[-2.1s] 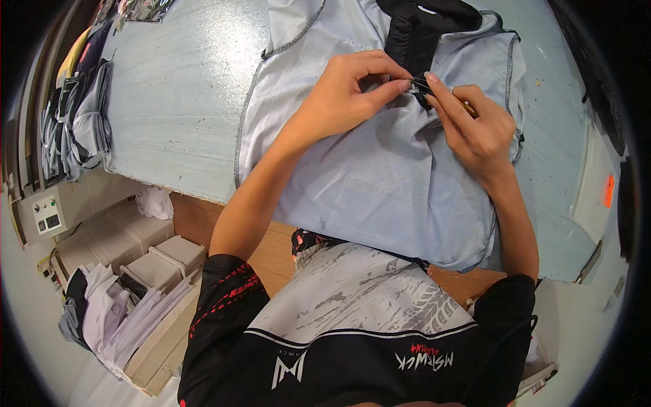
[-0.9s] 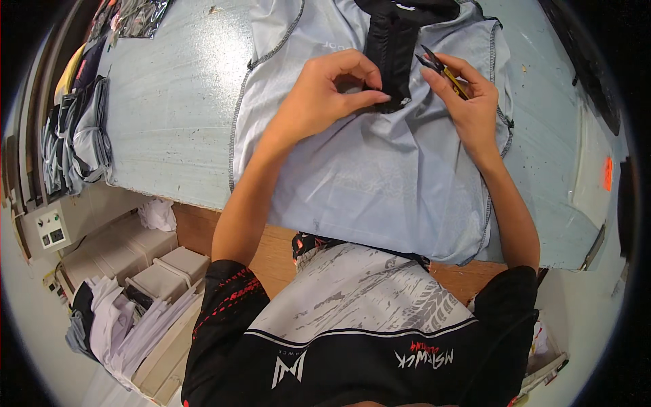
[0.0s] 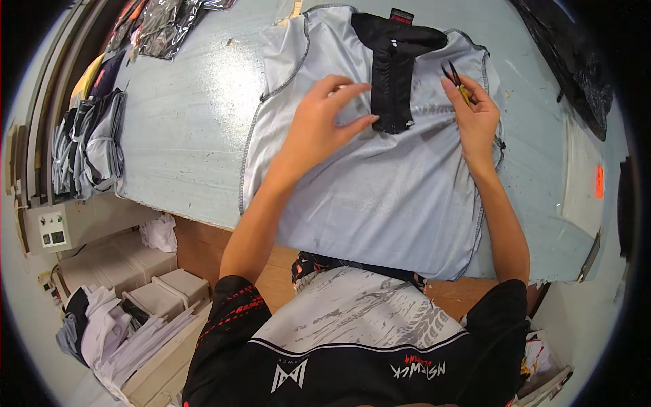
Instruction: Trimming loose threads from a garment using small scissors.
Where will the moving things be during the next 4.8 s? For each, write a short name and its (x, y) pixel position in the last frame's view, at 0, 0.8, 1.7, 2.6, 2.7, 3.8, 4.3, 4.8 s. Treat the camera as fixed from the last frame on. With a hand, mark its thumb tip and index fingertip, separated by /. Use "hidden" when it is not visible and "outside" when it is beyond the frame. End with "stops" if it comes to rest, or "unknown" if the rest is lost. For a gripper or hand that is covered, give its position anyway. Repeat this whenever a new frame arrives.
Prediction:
yellow-handled thread snips: (460, 86) (462, 88) (439, 102) (430, 102) (429, 101) (418, 108) (412, 122) (419, 112)
left hand: (371, 117)/(363, 95) (400, 97)/(388, 87) (406, 145)/(403, 121) (395, 101)/(397, 93) (392, 99)/(393, 92) (385, 90)/(383, 86) (383, 85)/(380, 83) (385, 86)/(381, 90)
right hand: (447, 84)/(450, 75) (443, 88)/(445, 87) (424, 102)/(429, 86) (414, 99)/(419, 99) (414, 99)/(418, 99) (413, 107)/(413, 85) (400, 123)/(399, 100) (411, 108)/(409, 85)

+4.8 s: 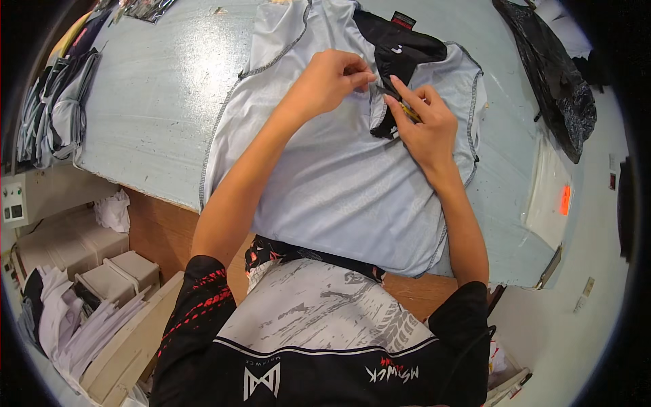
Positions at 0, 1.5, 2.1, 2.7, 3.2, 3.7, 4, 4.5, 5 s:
light gray shirt with black collar: (344, 142) (361, 178) (398, 252) (448, 281) (525, 250) (526, 185) (526, 193) (516, 194) (517, 205)
yellow-handled thread snips: (402, 106) (482, 108) (543, 178) (606, 185) (593, 210) (587, 165) (583, 164) (594, 176) (581, 172)
left hand: (371, 76)/(366, 80) (440, 54)/(451, 40) (492, 154)/(486, 150) unknown
right hand: (394, 101)/(397, 79) (457, 103)/(460, 106) (519, 182)/(511, 170) (619, 209)/(585, 147) (544, 225)/(606, 127) (531, 173)/(590, 96) (525, 156)/(591, 97) (539, 176)/(595, 114) (537, 183)/(578, 102)

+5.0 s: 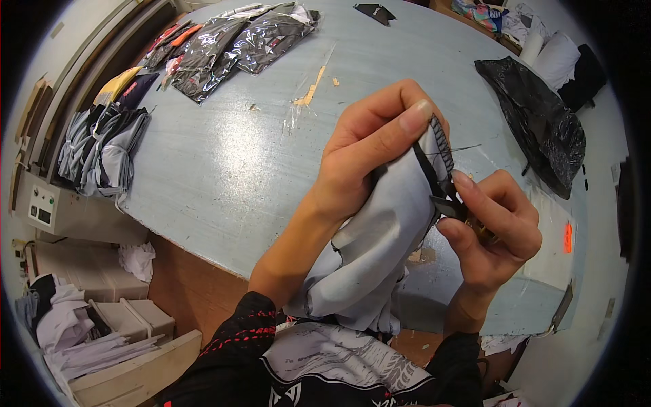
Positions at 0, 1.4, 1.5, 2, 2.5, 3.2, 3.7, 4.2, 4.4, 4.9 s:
light gray shirt with black collar: (376, 242) (384, 246) (383, 245) (384, 245) (386, 246) (382, 251) (383, 255) (385, 256) (383, 254) (379, 219)
yellow-handled thread snips: (467, 216) (476, 213) (477, 212) (478, 213) (490, 211) (494, 219) (483, 216) (487, 219) (506, 216) (495, 203)
left hand: (418, 105)/(415, 137) (434, 125)/(432, 153) (434, 127)/(432, 155) (436, 128)/(433, 155) (436, 128)/(433, 156) (442, 135)/(436, 160) (449, 141)/(442, 165) (455, 149)/(446, 171) (453, 146)/(443, 168) (370, 74)/(398, 108)
right hand: (429, 233)/(457, 172) (436, 222)/(469, 171) (436, 223)/(470, 172) (438, 222)/(466, 171) (451, 221)/(479, 171) (456, 230)/(484, 177) (459, 221)/(481, 174) (458, 218)/(484, 175) (476, 217)/(505, 176) (458, 216)/(467, 164)

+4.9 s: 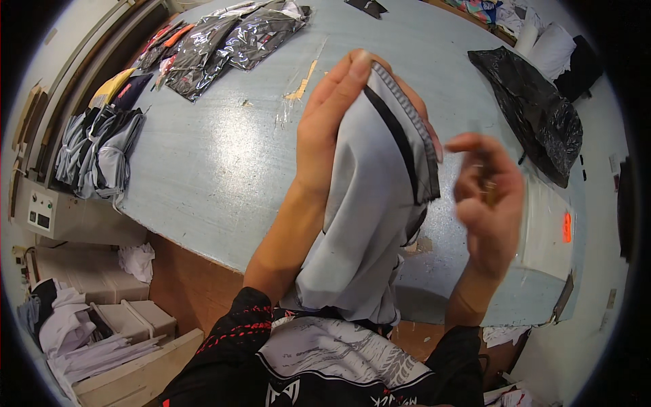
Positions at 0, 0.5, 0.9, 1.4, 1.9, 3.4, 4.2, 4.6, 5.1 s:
light gray shirt with black collar: (366, 203) (387, 222) (396, 226) (387, 225) (390, 229) (388, 214) stops
yellow-handled thread snips: (486, 185) (520, 151) (522, 153) (522, 190) (494, 215) (517, 187) (495, 167) (509, 172) (502, 178)
left hand: (351, 60)/(381, 92) (417, 100)/(415, 128) (438, 158)/(430, 161) (429, 143)/(434, 146) (416, 156)/(423, 152) (402, 99)/(417, 102) (409, 94)/(424, 102) (404, 94)/(418, 98) (401, 93)/(418, 95)
right hand: (447, 199)/(456, 147) (494, 153)/(480, 142) (501, 153)/(492, 144) (514, 212)/(518, 166) (470, 231)/(485, 166) (477, 209)/(504, 146) (464, 170)/(466, 162) (473, 180)/(477, 169) (463, 180)/(472, 169)

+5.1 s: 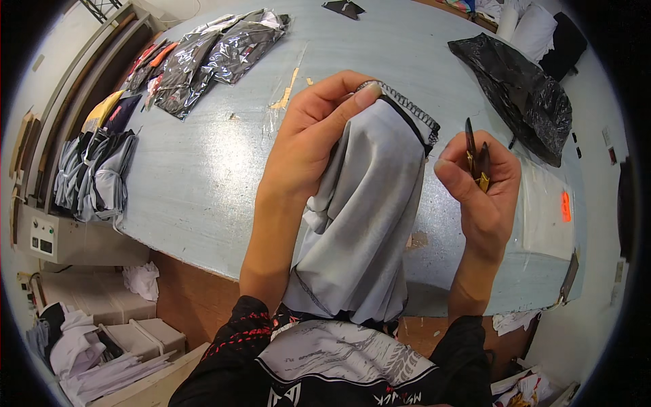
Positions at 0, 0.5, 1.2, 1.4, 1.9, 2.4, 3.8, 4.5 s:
light gray shirt with black collar: (362, 212) (362, 212) (362, 212) (359, 213) (360, 209) (359, 210) (380, 215) (387, 213)
yellow-handled thread snips: (477, 163) (474, 172) (495, 168) (482, 157) (447, 168) (473, 162) (512, 133) (544, 146)
left hand: (364, 93)/(382, 92) (368, 94)/(385, 95) (366, 94)/(382, 96) (364, 94)/(379, 96) (355, 88)/(375, 86) (358, 91)/(377, 92) (364, 155)/(375, 141) (364, 115)/(373, 113)
right hand: (436, 170)/(445, 158) (424, 172)/(442, 151) (448, 165)/(456, 150) (481, 174)/(458, 132) (418, 191)/(439, 132) (444, 162)/(459, 126) (490, 129)/(486, 109) (526, 136)/(519, 116)

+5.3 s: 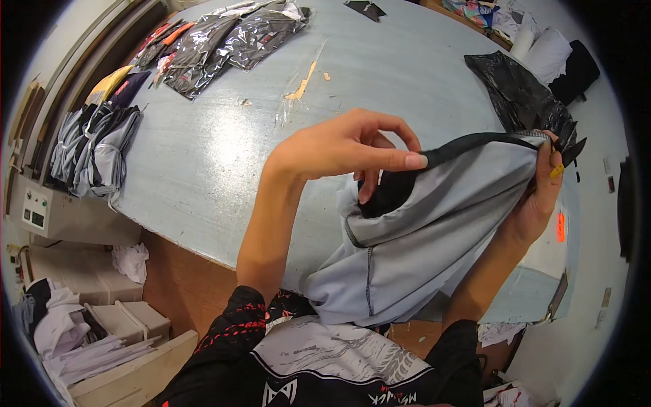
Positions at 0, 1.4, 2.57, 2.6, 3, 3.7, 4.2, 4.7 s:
light gray shirt with black collar: (412, 226) (365, 197) (383, 231) (382, 226) (380, 227) (389, 203) (413, 179) (443, 208)
yellow-handled thread snips: (560, 163) (452, 153) (484, 265) (485, 261) (513, 240) (421, 218) (524, 168) (547, 173)
left hand: (414, 170)/(413, 159) (320, 72)/(329, 65) (374, 122)/(372, 100) (371, 125)/(368, 102) (376, 135)/(365, 119) (410, 84)/(422, 89) (456, 82)/(462, 82) (485, 128)/(491, 122)
right hand: (545, 145)/(542, 129) (406, 166)/(405, 135) (467, 210)/(463, 200) (468, 213)/(462, 202) (486, 195)/(479, 196) (427, 195)/(418, 182) (491, 154)/(492, 147) (508, 149)/(519, 143)

